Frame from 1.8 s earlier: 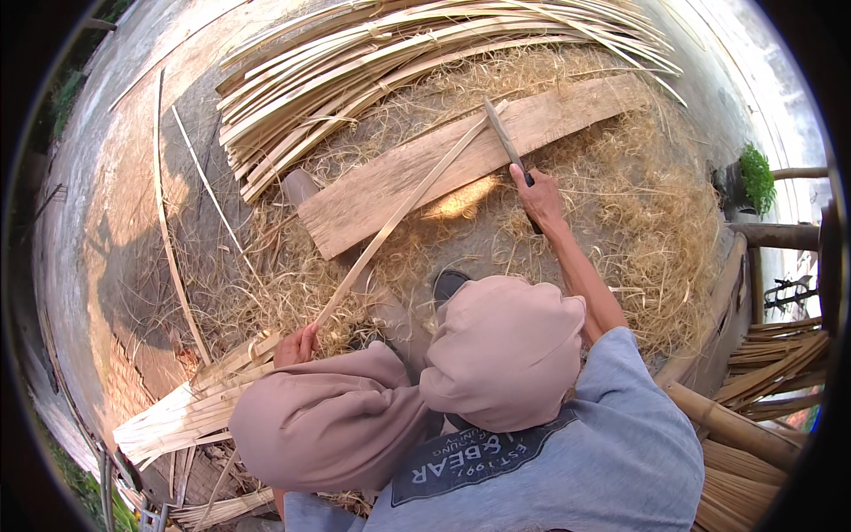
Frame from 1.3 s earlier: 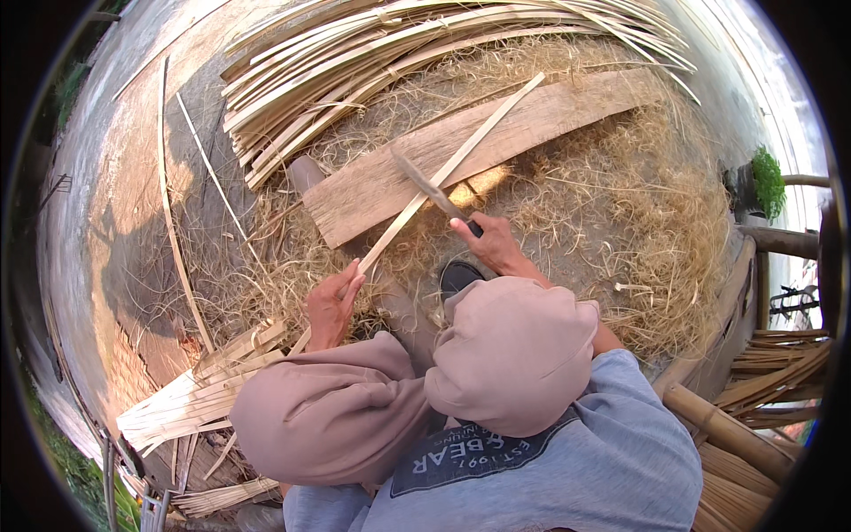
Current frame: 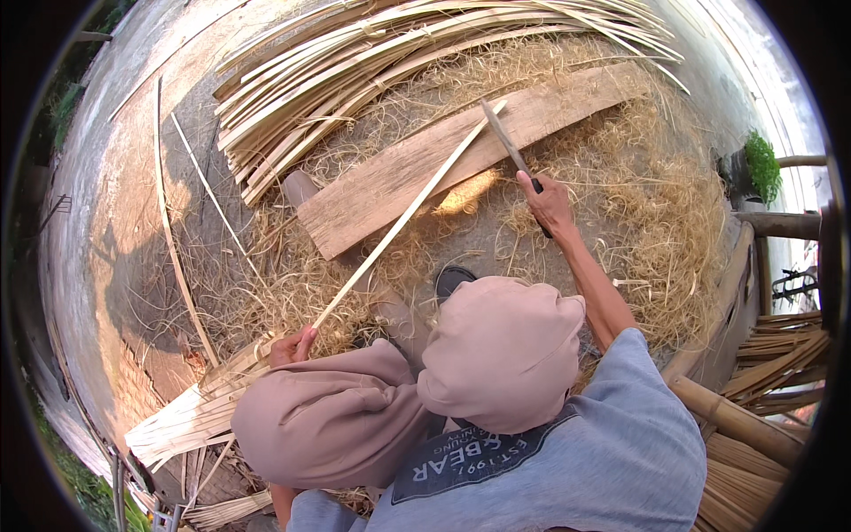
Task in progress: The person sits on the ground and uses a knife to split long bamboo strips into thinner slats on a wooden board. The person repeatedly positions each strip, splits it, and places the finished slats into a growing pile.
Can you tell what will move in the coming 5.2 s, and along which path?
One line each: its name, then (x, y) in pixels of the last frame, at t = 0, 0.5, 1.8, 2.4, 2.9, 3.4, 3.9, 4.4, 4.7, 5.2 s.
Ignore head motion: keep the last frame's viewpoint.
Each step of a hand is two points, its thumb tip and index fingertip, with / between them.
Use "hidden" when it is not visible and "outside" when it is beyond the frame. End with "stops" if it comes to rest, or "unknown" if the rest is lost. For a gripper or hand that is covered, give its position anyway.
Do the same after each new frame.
black-handled knife: (516, 158) (490, 171) (523, 158) (457, 231) (527, 169) stops
pale bamboo strip: (354, 279) (346, 294) (359, 278) (365, 274) (233, 347) (179, 420) (212, 413) (229, 407) (229, 407) hidden
left hand: (311, 330)/(313, 329) (372, 292)/(360, 264) (376, 262)/(375, 257) (377, 266)/(372, 272) (337, 265)/(331, 264) (324, 363)/(327, 349) (273, 383)/(278, 375) (237, 368)/(221, 380) (211, 347)/(214, 348) (253, 246)/(222, 221)
right hand: (518, 177)/(533, 198) (495, 195)/(513, 213) (517, 180)/(529, 205) (485, 237)/(509, 244) (474, 174)/(482, 144) (346, 301)/(361, 290) (349, 278)/(364, 289) (385, 253)/(393, 266) (403, 226)/(407, 240) (515, 191)/(525, 172)

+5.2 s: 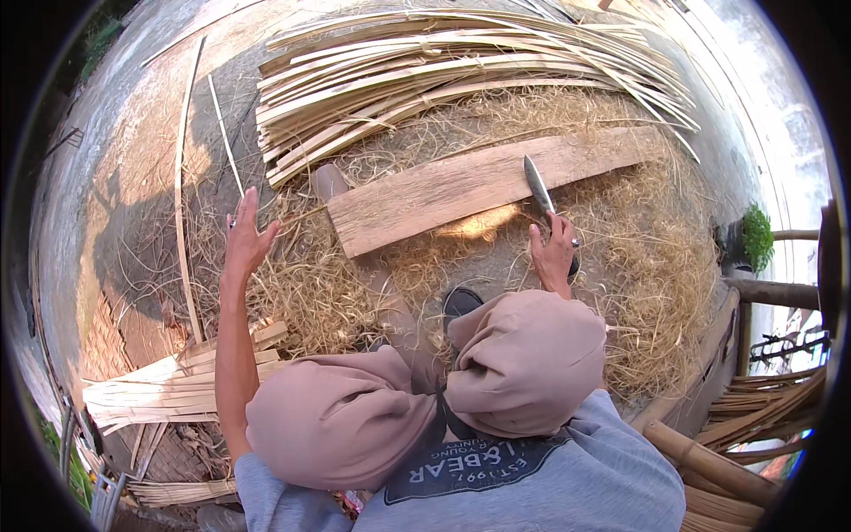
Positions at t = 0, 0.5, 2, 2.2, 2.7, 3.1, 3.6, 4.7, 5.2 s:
black-handled knife: (549, 209) (544, 213) (554, 190) (491, 201) (554, 190) (425, 280) (544, 188) (584, 171) (516, 175)
long bamboo strip with a node: (468, 146) (482, 136) (514, 176) (509, 169) (487, 190) (487, 188) (483, 193) (459, 208) (448, 202)
left hand: (268, 226)/(242, 192) (303, 201)/(292, 202) (392, 268)/(367, 284) (380, 270)/(359, 289) (330, 313)/(322, 333) (356, 282)/(346, 305) (297, 316)/(290, 336) (224, 387)/(225, 389) (231, 408)/(228, 412)
right hand: (535, 229)/(547, 213) (551, 255)/(563, 246) (533, 215)/(543, 229) (503, 230)/(519, 239) (550, 209)/(557, 229) (451, 303)/(470, 297) (542, 208)/(553, 226) (582, 175)/(589, 198) (534, 200)/(547, 207)

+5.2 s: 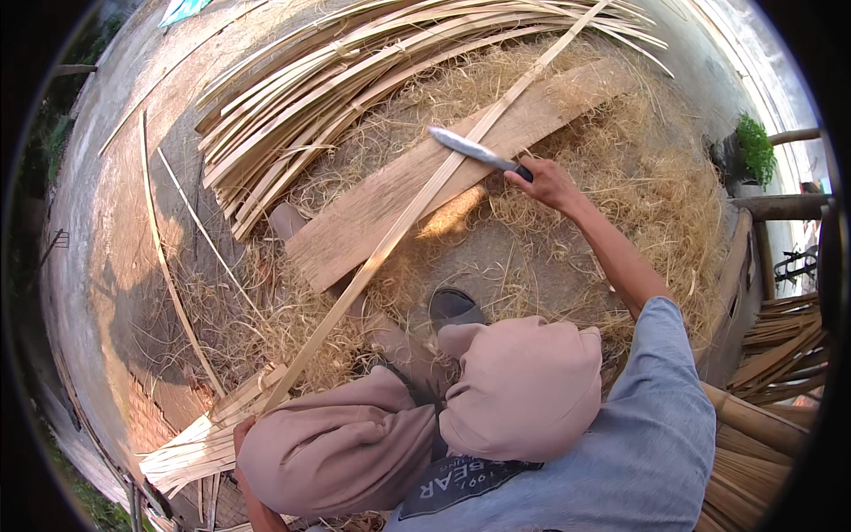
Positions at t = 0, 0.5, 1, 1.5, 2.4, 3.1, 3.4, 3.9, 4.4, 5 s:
black-handled knife: (484, 154) (415, 268) (416, 282) (427, 245) (584, 147) (452, 224) (583, 147) (432, 293) (463, 218) (434, 249)
long bamboo strip with a node: (425, 197) (438, 188) (439, 194) (431, 195) (464, 177) (479, 165) (485, 165) (472, 164) (470, 150) (460, 158)
left hand: (266, 439)/(265, 443) (308, 348)/(300, 358) (321, 350)/(310, 363) (316, 344)/(306, 358) (325, 304)/(321, 336) (364, 275)/(357, 312) (365, 272)/(360, 304) (378, 168)/(363, 173) (500, 165)/(486, 122) (495, 166)/(490, 124)
right hand: (508, 176)/(527, 179) (447, 286)/(467, 271) (451, 290)/(473, 278) (456, 267)/(480, 259) (569, 156)/(575, 183) (471, 254)/(490, 255) (578, 150)/(583, 178) (467, 312)/(470, 313) (466, 250)/(463, 250) (457, 285)/(457, 268)

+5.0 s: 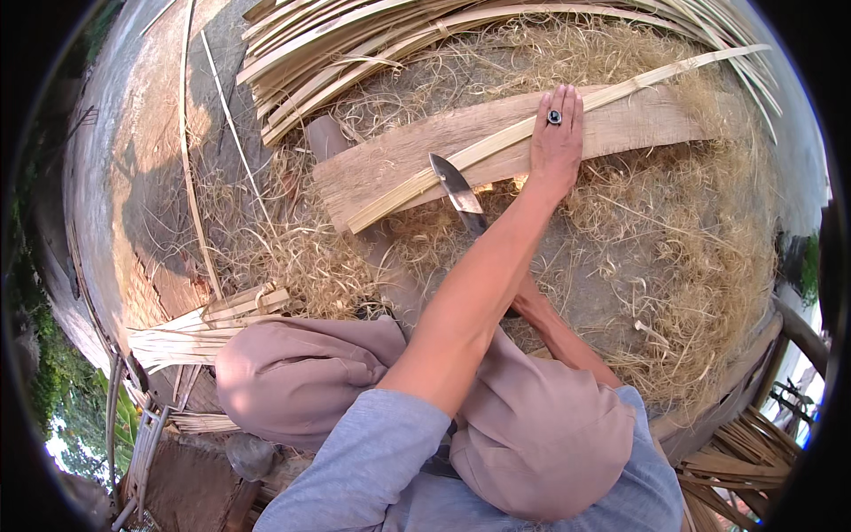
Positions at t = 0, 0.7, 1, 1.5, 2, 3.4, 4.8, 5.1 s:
black-handled knife: (471, 215) (417, 249) (391, 308) (471, 213) (444, 220) (434, 233) (434, 221) (415, 257)
left hand: (566, 145)/(577, 98) (569, 146)/(577, 98) (565, 147)/(573, 101) (570, 136)/(576, 97) (571, 134)/(575, 94) (573, 136)/(575, 98) (569, 147)/(570, 92) (592, 152)/(581, 96)
right hand: (483, 264)/(489, 244) (439, 268)/(455, 273) (417, 310)/(430, 301) (476, 261)/(481, 250) (452, 256)/(458, 263) (448, 263)/(455, 264) (442, 245)/(453, 263) (439, 297)/(437, 272)

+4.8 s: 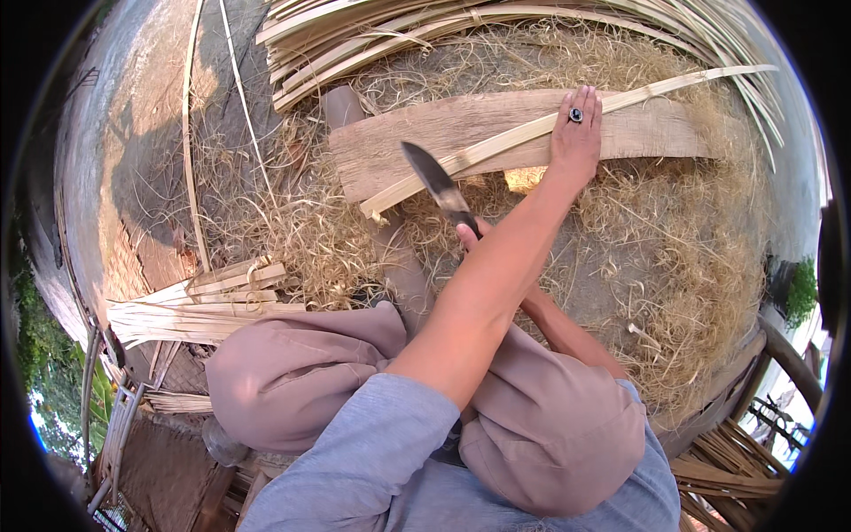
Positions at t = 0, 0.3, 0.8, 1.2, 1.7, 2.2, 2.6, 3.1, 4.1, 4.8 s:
black-handled knife: (451, 202) (425, 237) (493, 185) (456, 199) (447, 199) (575, 147) (456, 218) (520, 166) (525, 177) (552, 161)
long bamboo strip with a node: (544, 125) (547, 126) (556, 111) (548, 118) (549, 119) (553, 114) (578, 128) (559, 131) (542, 149) (571, 146)
left hand: (586, 148)/(595, 96) (609, 155)/(605, 101) (588, 99)/(579, 96) (599, 109)/(577, 103) (604, 103)/(581, 85) (395, 214)/(356, 221) (418, 209)/(414, 230) (390, 228)/(387, 248) (338, 263)/(339, 281) (398, 222)/(395, 243)
right hand: (458, 227)/(464, 247) (447, 280)/(446, 255) (497, 241)/(491, 251) (482, 234)/(488, 223) (455, 260)/(461, 235) (576, 188)/(595, 183) (494, 228)/(514, 234) (560, 184)/(571, 204) (546, 212)/(566, 224) (552, 193)/(561, 214)

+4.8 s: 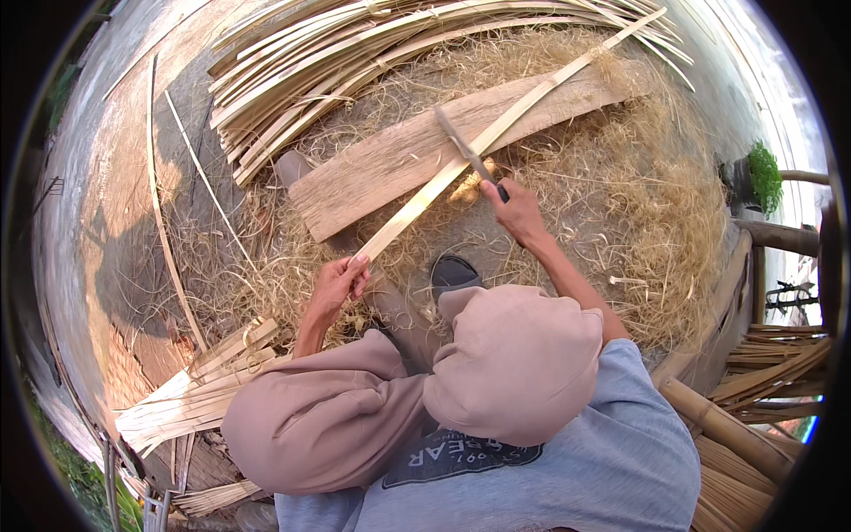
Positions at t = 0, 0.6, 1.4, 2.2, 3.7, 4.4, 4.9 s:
black-handled knife: (475, 161) (412, 233) (429, 201) (434, 189) (454, 193) (473, 157) (450, 175)
long bamboo strip with a node: (484, 141) (476, 139) (486, 126) (482, 123) (494, 139) (445, 165) (436, 175)
left hand: (363, 256)/(367, 276) (363, 238)/(366, 254) (364, 231)/(363, 242) (374, 226)/(368, 237) (399, 226)/(393, 198) (348, 262)/(334, 259) (332, 292)/(314, 303)
right hand: (484, 187)/(501, 203) (441, 254)/(463, 250) (445, 228)/(465, 235) (467, 209)/(483, 214) (474, 214)/(494, 226) (482, 184)/(498, 209) (492, 178)/(514, 195)

